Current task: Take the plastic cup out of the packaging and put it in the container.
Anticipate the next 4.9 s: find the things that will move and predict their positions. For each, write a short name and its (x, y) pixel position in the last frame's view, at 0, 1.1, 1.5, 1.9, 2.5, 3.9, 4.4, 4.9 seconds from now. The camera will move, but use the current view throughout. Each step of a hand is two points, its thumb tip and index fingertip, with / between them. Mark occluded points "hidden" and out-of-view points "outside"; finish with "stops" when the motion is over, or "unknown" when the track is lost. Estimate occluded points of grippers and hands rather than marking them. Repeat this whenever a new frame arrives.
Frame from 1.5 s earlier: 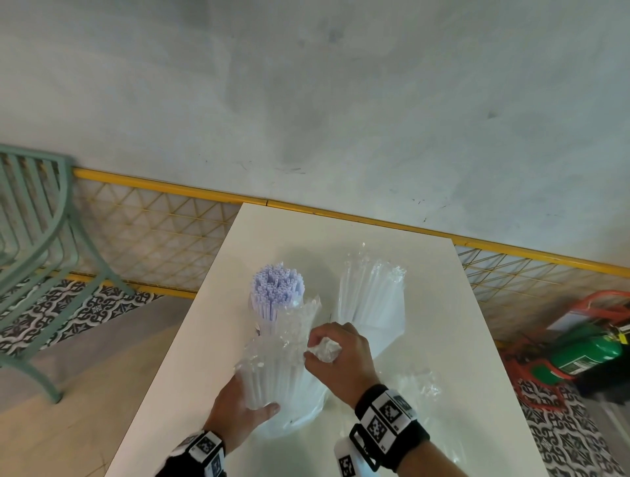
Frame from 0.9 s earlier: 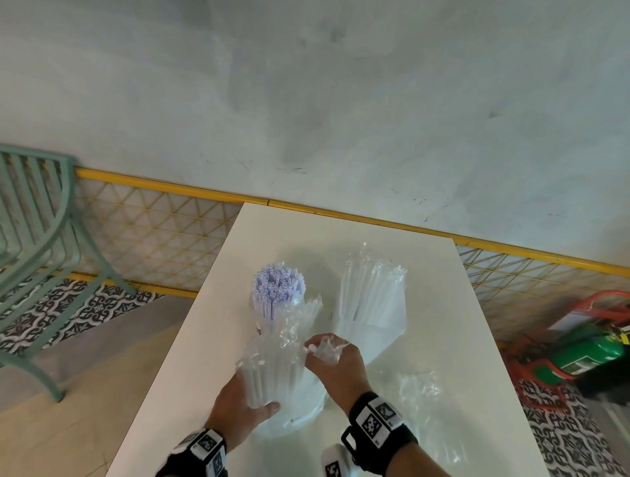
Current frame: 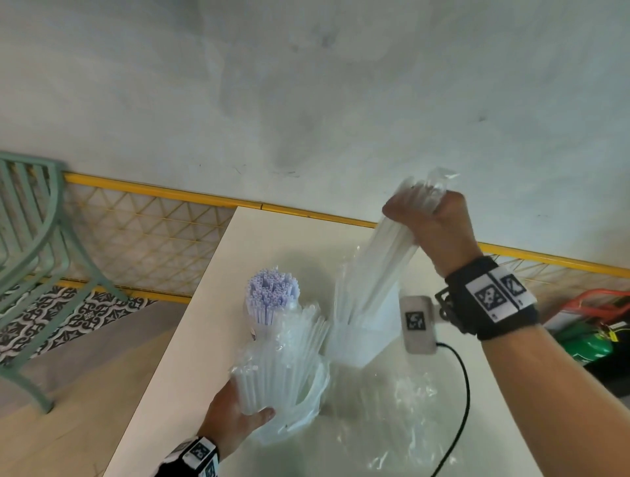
bundle of clear wrapped straws: (276, 369) (275, 369) (275, 369) (270, 378) stops
handful of clear wrapped straws: hidden hidden hidden hidden (312, 355) (392, 257) hidden hidden
left hand: (273, 418)/(256, 378) (273, 414)/(256, 374) (274, 414)/(256, 376) (267, 421)/(252, 390) (271, 413)/(250, 419) (269, 417)/(259, 386) stops
right hand: (386, 209)/(390, 209) (347, 289)/(343, 252) (348, 294)/(335, 296) (307, 370)/(314, 328) (294, 362)/(302, 348) (391, 224)/(396, 231) (359, 276)/(377, 220) (362, 304)/(348, 253)

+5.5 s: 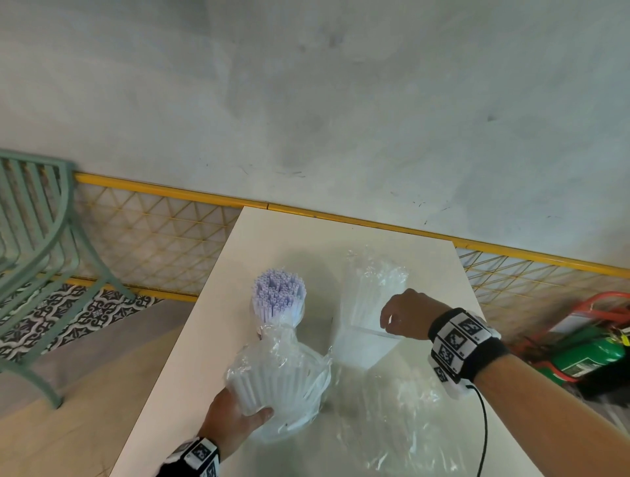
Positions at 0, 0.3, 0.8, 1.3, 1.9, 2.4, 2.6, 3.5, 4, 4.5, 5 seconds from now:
handful of clear wrapped straws: hidden hidden hidden (311, 368) (305, 372) (325, 343) (363, 303) hidden hidden hidden hidden
left hand: (271, 415)/(260, 385) (272, 415)/(261, 385) (272, 414)/(260, 388) (271, 413)/(260, 395) (273, 413)/(263, 390) (272, 413)/(264, 393) (271, 414)/(263, 395) (271, 416)/(260, 392) (271, 417)/(261, 393) (273, 416)/(260, 395) (282, 421)/(260, 361)
right hand: (392, 325)/(386, 331) (370, 302)/(375, 301) (353, 280)/(344, 275) (293, 393)/(295, 358) (289, 384)/(292, 367) (313, 345)/(321, 349) (361, 285)/(373, 287) (382, 295)/(406, 238) (375, 295)/(379, 264) (385, 270)/(375, 255) (286, 398)/(300, 317)

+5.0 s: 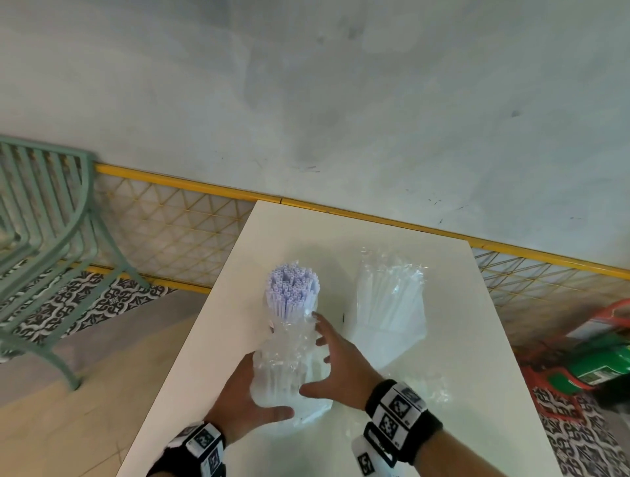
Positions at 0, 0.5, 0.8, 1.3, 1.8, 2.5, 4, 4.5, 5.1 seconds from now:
handful of clear wrapped straws: hidden hidden (316, 361) (334, 350) (382, 286) hidden hidden hidden hidden
left hand: (294, 414)/(273, 353) (303, 404)/(286, 353) (301, 399)/(287, 359) (301, 396)/(288, 368) (302, 399)/(279, 374) (296, 400)/(287, 374) (299, 398)/(285, 376) (303, 398)/(285, 363) (301, 392)/(287, 369)
right hand: (298, 391)/(313, 312) (294, 389)/(298, 345) (301, 388)/(303, 351) (315, 361)/(320, 351) (369, 278)/(380, 278) (376, 280)/(406, 229) (376, 289)/(386, 255) (306, 428)/(311, 349) (296, 381)/(299, 352)

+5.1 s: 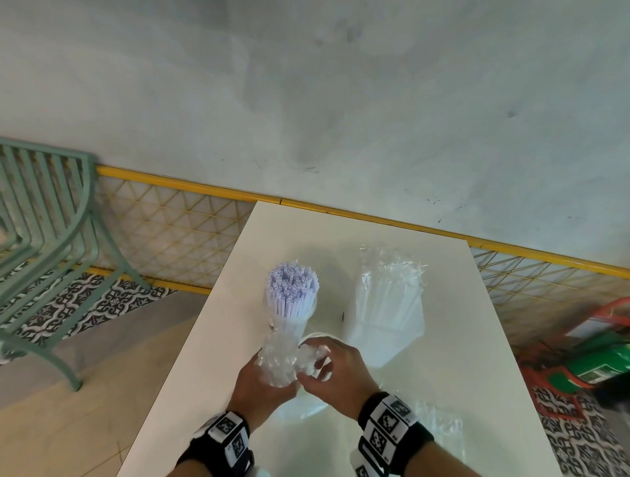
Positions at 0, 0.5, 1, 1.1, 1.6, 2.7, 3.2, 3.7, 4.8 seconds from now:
handful of clear wrapped straws: (312, 359) (316, 359) (324, 345) (329, 342) (357, 322) hidden hidden hidden hidden
left hand: (301, 389)/(287, 366) (304, 373)/(288, 351) (305, 372)/(285, 357) (306, 373)/(285, 352) (302, 372)/(285, 356) (300, 371)/(283, 364) (298, 372)/(283, 364) (299, 372)/(282, 359) (298, 375)/(276, 366)
right hand: (296, 377)/(298, 349) (300, 365)/(301, 351) (307, 348)/(312, 345) (310, 344)/(319, 345) (345, 297)/(352, 304) (396, 282)/(432, 225) (394, 273)/(388, 246) (361, 305)/(356, 262) (317, 349)/(319, 337)

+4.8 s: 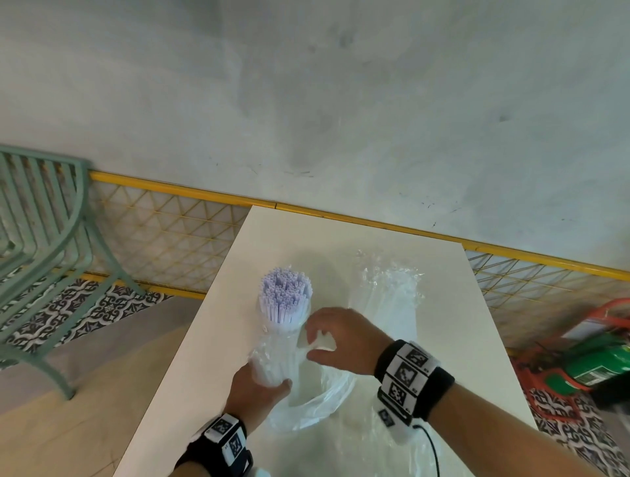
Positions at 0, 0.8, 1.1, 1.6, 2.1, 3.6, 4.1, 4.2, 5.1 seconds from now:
handful of clear wrapped straws: hidden (305, 360) (321, 353) (386, 307) (401, 292) hidden hidden hidden hidden
handful of clear wrapped straws: hidden hidden hidden hidden hidden hidden (307, 363) (308, 362) (395, 284)
left hand: (291, 383)/(269, 373) (296, 380)/(281, 362) (290, 379)/(281, 366) (291, 378)/(284, 369) (291, 378)/(283, 370) (308, 380)/(292, 366) (305, 377)/(291, 369) (306, 378)/(296, 366) (301, 379)/(299, 366)
right hand: (310, 356)/(312, 344) (287, 367)/(289, 357) (301, 361)/(305, 357) (374, 284)/(393, 300) (389, 272)/(398, 275) (291, 379)/(286, 331) (291, 372)/(293, 359) (289, 368)/(294, 359) (380, 283)/(391, 283)

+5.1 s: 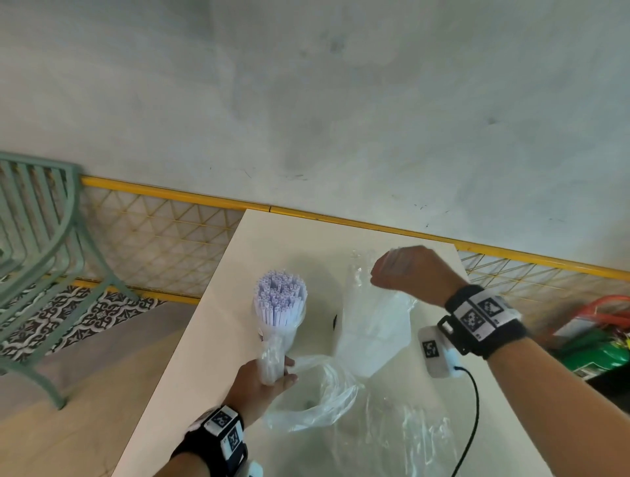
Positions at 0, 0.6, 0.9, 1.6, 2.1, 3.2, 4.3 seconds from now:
bundle of clear wrapped straws: (272, 361) (272, 362) (272, 362) (272, 363) (274, 363) (284, 365) (395, 272)
left hand: (297, 382)/(295, 368) (296, 380)/(293, 370) (296, 381)/(295, 364) (297, 381)/(295, 365) (295, 381)/(294, 371) (298, 419)/(287, 355) (357, 329)/(349, 331)
right hand: (374, 284)/(385, 284) (358, 296)/(360, 264) (354, 312)/(356, 275) (345, 314)/(355, 269) (359, 297)/(352, 271) (268, 383)/(278, 369) (379, 264)/(402, 270)

